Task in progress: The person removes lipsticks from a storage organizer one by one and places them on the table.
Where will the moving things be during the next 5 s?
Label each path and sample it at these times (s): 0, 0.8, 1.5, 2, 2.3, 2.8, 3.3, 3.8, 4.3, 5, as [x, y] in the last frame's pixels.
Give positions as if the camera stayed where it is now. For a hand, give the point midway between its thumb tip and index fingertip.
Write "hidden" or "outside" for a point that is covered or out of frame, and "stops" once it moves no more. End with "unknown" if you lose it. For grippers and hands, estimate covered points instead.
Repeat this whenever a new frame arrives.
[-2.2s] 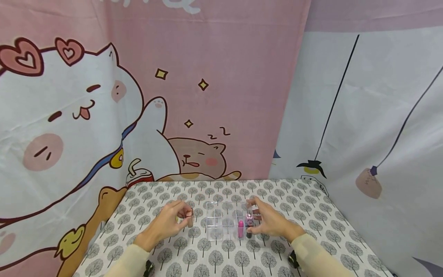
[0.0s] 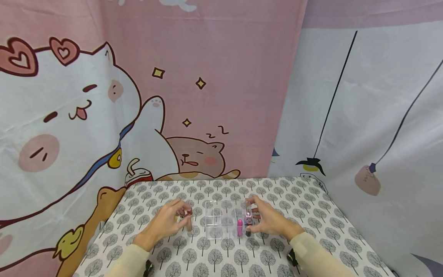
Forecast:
left hand: [194, 215] [208, 214] [228, 220] [243, 222] [246, 222] stops

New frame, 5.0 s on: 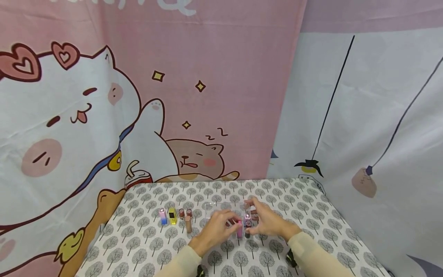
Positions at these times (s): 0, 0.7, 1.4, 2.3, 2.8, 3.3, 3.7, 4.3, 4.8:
hot pink lipstick: [239, 229] [238, 221] [232, 215] [219, 210] [210, 210] [202, 212] [195, 216] [189, 221] [182, 223]
left hand: [246, 224] [244, 218] [238, 211] [224, 208] [215, 207] [207, 208] [200, 213] [194, 219] [186, 220]

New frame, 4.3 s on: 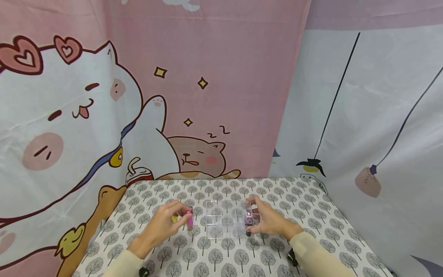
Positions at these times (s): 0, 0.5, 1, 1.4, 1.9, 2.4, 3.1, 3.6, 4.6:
hot pink lipstick: [190, 219] [182, 220] stops
left hand: [195, 216] [187, 217] [185, 218] [186, 219] [186, 220] [185, 216] [190, 211] [203, 210] [237, 213]

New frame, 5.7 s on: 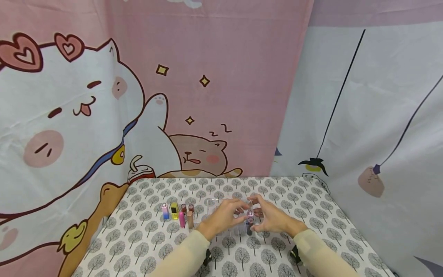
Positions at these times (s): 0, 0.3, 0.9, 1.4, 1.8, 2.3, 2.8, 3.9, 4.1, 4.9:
pink and blue gradient lipstick: [250, 219] [250, 219] [250, 218] [250, 218] [250, 218] [250, 218] [250, 217] [242, 213] [239, 213] [225, 212]
left hand: [254, 214] [255, 214] [256, 215] [256, 215] [256, 215] [256, 215] [256, 213] [249, 208] [247, 208] [232, 208]

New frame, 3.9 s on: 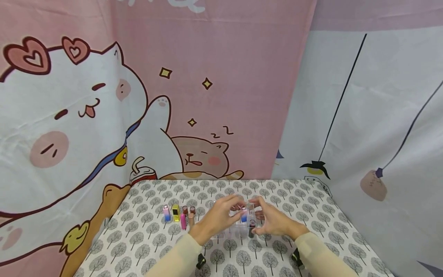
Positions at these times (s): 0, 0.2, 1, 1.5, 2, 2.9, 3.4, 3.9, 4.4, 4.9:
pink and blue gradient lipstick: [244, 215] [241, 215] [227, 213] [214, 214] [204, 215] [188, 223] [179, 223] [175, 223] stops
left hand: [250, 210] [248, 210] [233, 209] [220, 209] [209, 211] [194, 221] [184, 221] [179, 219] stops

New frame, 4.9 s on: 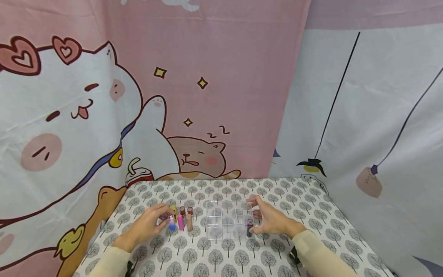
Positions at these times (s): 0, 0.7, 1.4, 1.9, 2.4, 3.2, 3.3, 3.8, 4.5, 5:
left hand: [175, 220] [176, 216] [184, 211] [198, 208] [215, 209] [236, 217] [238, 217] [247, 221] [256, 223] [256, 226]

